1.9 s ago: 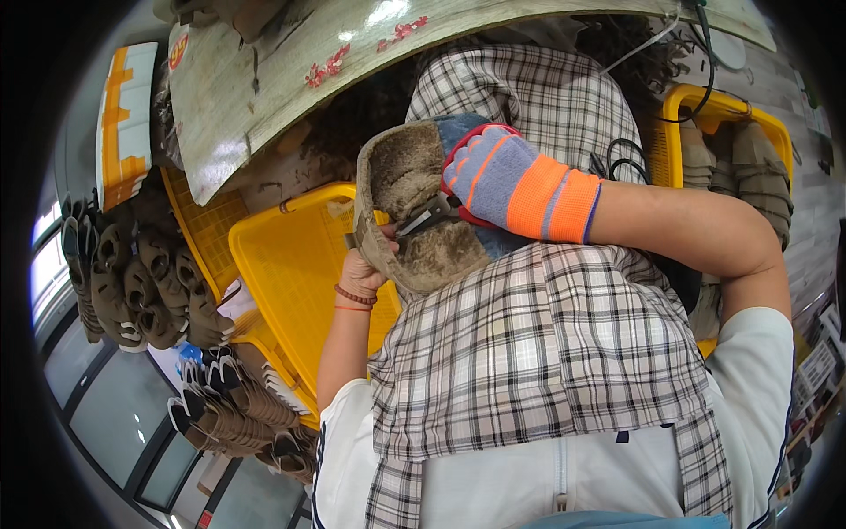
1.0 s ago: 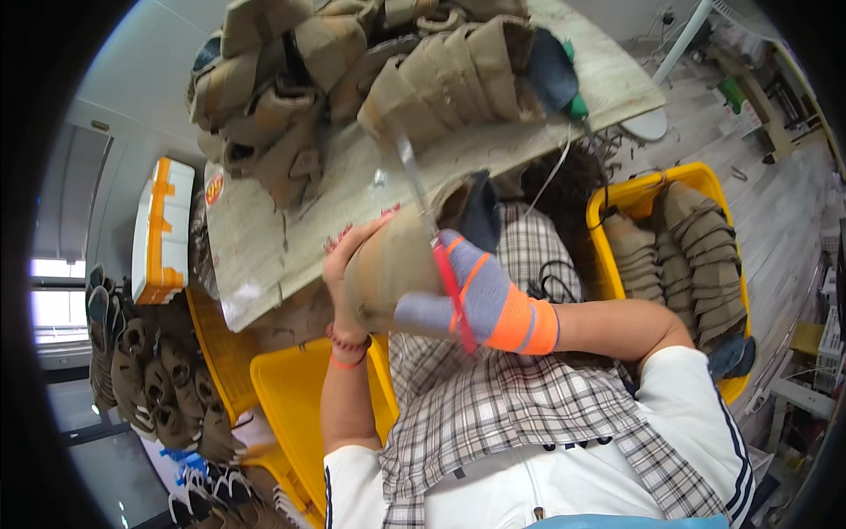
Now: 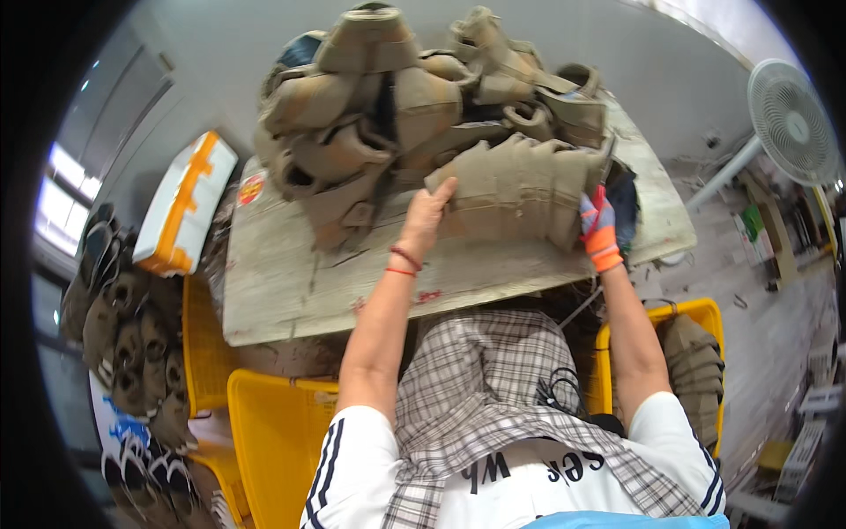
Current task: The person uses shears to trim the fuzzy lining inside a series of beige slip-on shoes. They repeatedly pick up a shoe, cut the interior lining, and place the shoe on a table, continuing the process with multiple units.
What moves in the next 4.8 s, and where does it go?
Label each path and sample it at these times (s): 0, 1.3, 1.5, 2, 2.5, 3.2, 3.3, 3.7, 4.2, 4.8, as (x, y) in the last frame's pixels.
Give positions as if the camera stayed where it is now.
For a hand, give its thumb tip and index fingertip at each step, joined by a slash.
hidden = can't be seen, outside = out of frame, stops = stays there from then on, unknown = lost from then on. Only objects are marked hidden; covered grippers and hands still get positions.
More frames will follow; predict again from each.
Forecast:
red-handled shears: (601, 183) (567, 294) (548, 311) (537, 325) (547, 321) (478, 370) (478, 374) (468, 385) (455, 393) (449, 394)
beige fur-lined shoe upper: (586, 198) (603, 202) stops
beige fur-lined shoe upper: (341, 214) (388, 340) (396, 352) (401, 361) (401, 396) (432, 380) (433, 380) (429, 387) (426, 394) (430, 394)
left hand: (448, 182)/(454, 191) (311, 328)/(337, 325) (319, 339)/(347, 336) (328, 348)/(356, 343) (367, 408)/(361, 406) (367, 401)/(367, 381) (362, 397)/(370, 380) (366, 408)/(381, 395) (370, 414)/(382, 404) (370, 415)/(384, 402)
right hand: (581, 189)/(574, 178) (558, 299)/(545, 295) (539, 319)/(528, 314) (529, 334)/(519, 331) (533, 333)/(527, 327) (494, 386)/(499, 367) (493, 388)/(497, 369) (486, 393)/(487, 373) (479, 388)/(474, 376) (471, 388)/(472, 378)

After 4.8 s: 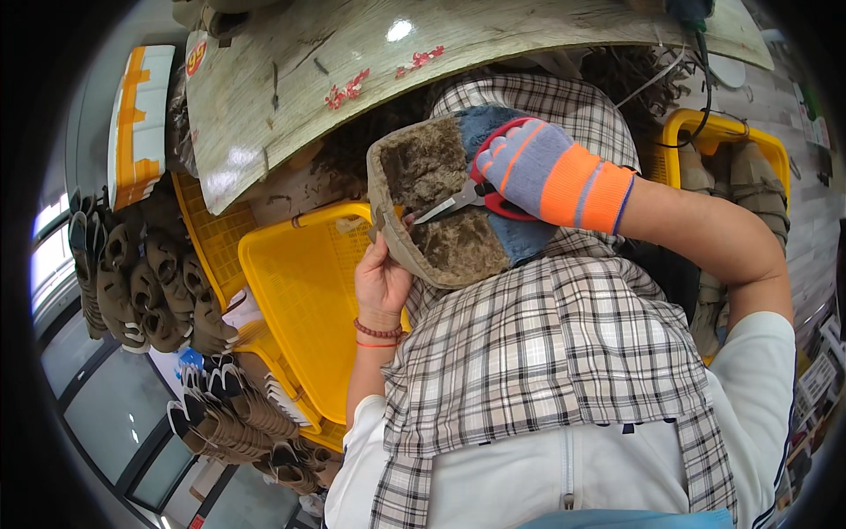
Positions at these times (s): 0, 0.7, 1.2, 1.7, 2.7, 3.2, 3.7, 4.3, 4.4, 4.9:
red-handled shears: (472, 194) (477, 148) (489, 141) (578, 87) outside outside (686, 35) (475, 199) (471, 197) (466, 208)
beige fur-lined shoe upper: (449, 198) (460, 201) (460, 199) (584, 104) outside outside outside hidden hidden hidden
beige fur-lined shoe upper: outside outside outside outside outside outside (208, 66) (435, 218) (437, 219) (431, 224)
left hand: (374, 241)/(389, 219) (360, 212)/(378, 191) (359, 215)/(377, 192) (436, 104)/(463, 63) outside outside (148, 143)/(169, 109) (381, 249)/(394, 243) (381, 253)/(395, 243) (385, 263)/(395, 244)
right hand: (502, 184)/(502, 168) (509, 135)/(508, 120) (515, 145)/(520, 116) (517, 164)/(538, 92) outside outside (662, 29)/(651, 19) (499, 213)/(503, 189) (496, 209)/(498, 187) (501, 211)/(491, 187)

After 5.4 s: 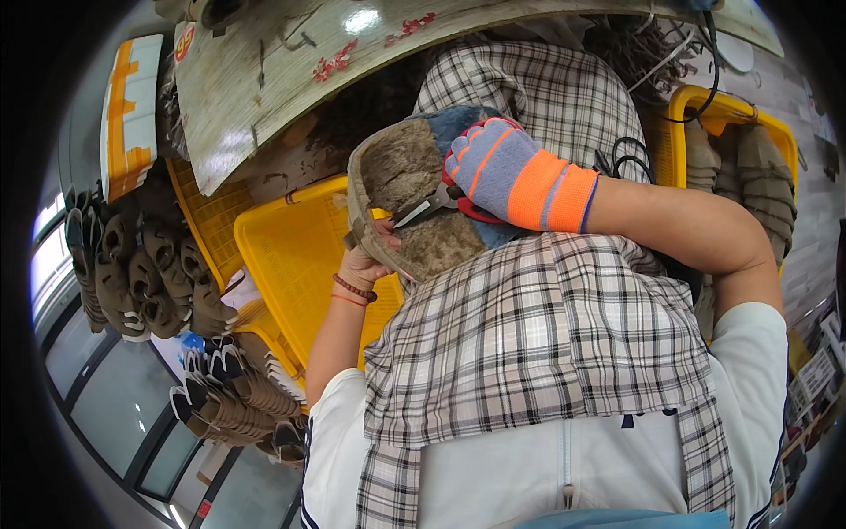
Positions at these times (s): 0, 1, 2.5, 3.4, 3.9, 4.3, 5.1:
red-handled shears: (444, 196) (441, 145) hidden (745, 31) (496, 124) (468, 151) (469, 137)
left hand: (383, 231)/(387, 216) (367, 176)/(378, 155) outside unknown
right hand: (470, 181)/(472, 170) (472, 139)/(472, 117) outside (731, 27)/(719, 11) (525, 135)/(522, 107) (494, 152)/(490, 125) (498, 144)/(496, 118)

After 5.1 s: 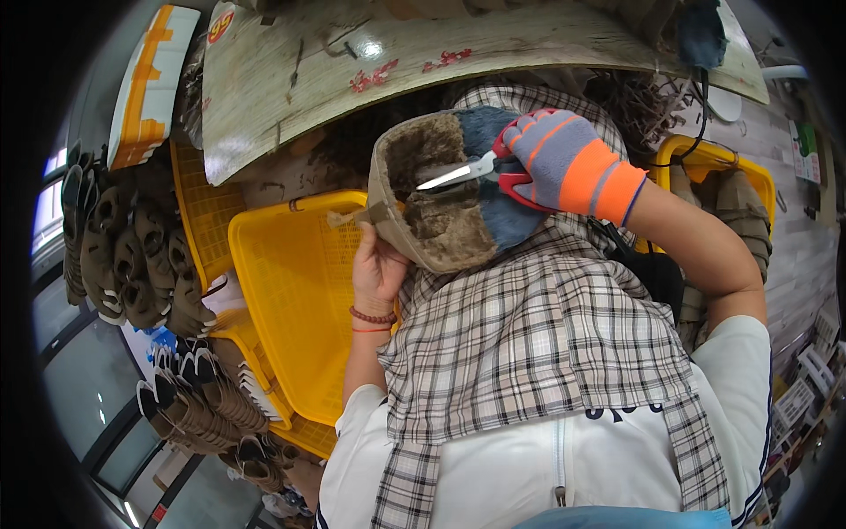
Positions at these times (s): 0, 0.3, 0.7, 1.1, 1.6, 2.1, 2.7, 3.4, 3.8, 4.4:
red-handled shears: (485, 167) (493, 146) (491, 131) (481, 130) (563, 108) (733, 70) (697, 21) (717, 80) (722, 104) (517, 169)
beige fur-lined shoe upper: (449, 189) (447, 173) (455, 168) (457, 164) (474, 155) (759, 96) (697, 28) (708, 32) stops
beige fur-lined shoe upper: hidden hidden hidden hidden hidden outside outside outside outside (445, 214)
left hand: (363, 227)/(382, 205) (379, 191)/(394, 174) (398, 152)/(405, 140) (397, 149)/(406, 137) (404, 142)/(411, 118) outside outside outside outside (385, 207)/(392, 188)
right hand: (510, 176)/(511, 152) (515, 157)/(519, 131) (515, 135)/(514, 113) (508, 132)/(511, 112) (535, 145)/(546, 117) (710, 42)/(730, 42) (686, 14)/(675, 9) (718, 65)/(705, 65) (717, 96)/(705, 90) (540, 183)/(541, 156)

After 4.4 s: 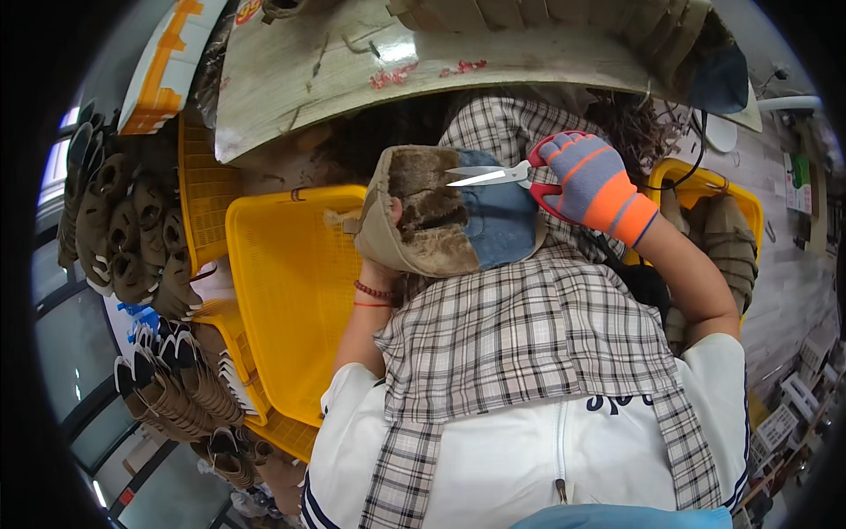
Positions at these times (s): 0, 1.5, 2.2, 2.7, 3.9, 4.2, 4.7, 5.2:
red-handled shears: (520, 172) (482, 200) (463, 225) (485, 207) (709, 31) (712, 64) (742, 123) (513, 194)
beige fur-lined shoe upper: (447, 212) (437, 227) (429, 229) (435, 229) (709, 55) (713, 66) (720, 68) (720, 68)
beige fur-lined shoe upper: outside outside outside outside outside outside (238, 22) (453, 209)
nested stack of beige shoe uppers: (568, 20) hidden hidden hidden (581, 5) (566, 8) stops
left hand: (390, 200)/(397, 184) (385, 252)/(390, 237) (387, 258)/(390, 241) (382, 252)/(389, 240) outside outside (194, 31)/(198, 42) (378, 193)/(399, 191)
right hand: (539, 187)/(542, 161) (495, 214)/(500, 195) (488, 222)/(490, 217) (501, 225)/(507, 199) (692, 39)/(687, 31) (715, 64)/(705, 52) (737, 113)/(722, 98) (533, 206)/(534, 183)

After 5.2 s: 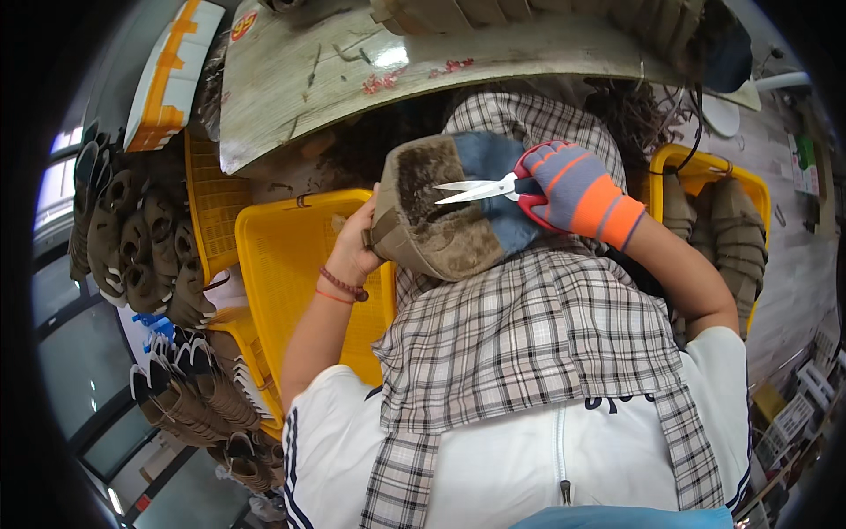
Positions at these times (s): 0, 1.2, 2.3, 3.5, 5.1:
red-handled shears: (509, 186) (492, 165) (484, 211) (475, 147) (725, 26)
beige fur-lined shoe upper: (452, 205) (452, 205) (446, 218) (515, 134) (740, 48)
nested stack of beige shoe uppers: (562, 16) (562, 16) (562, 16) (562, 16) (491, 18)
left hand: (379, 194)/(399, 191) (384, 205)/(394, 193) (399, 256)/(403, 238) (416, 168)/(436, 153) (279, 96)/(296, 57)
right hand: (529, 198)/(529, 175) (509, 178)/(517, 155) (507, 207)/(510, 191) (468, 206)/(487, 151) (698, 36)/(684, 10)

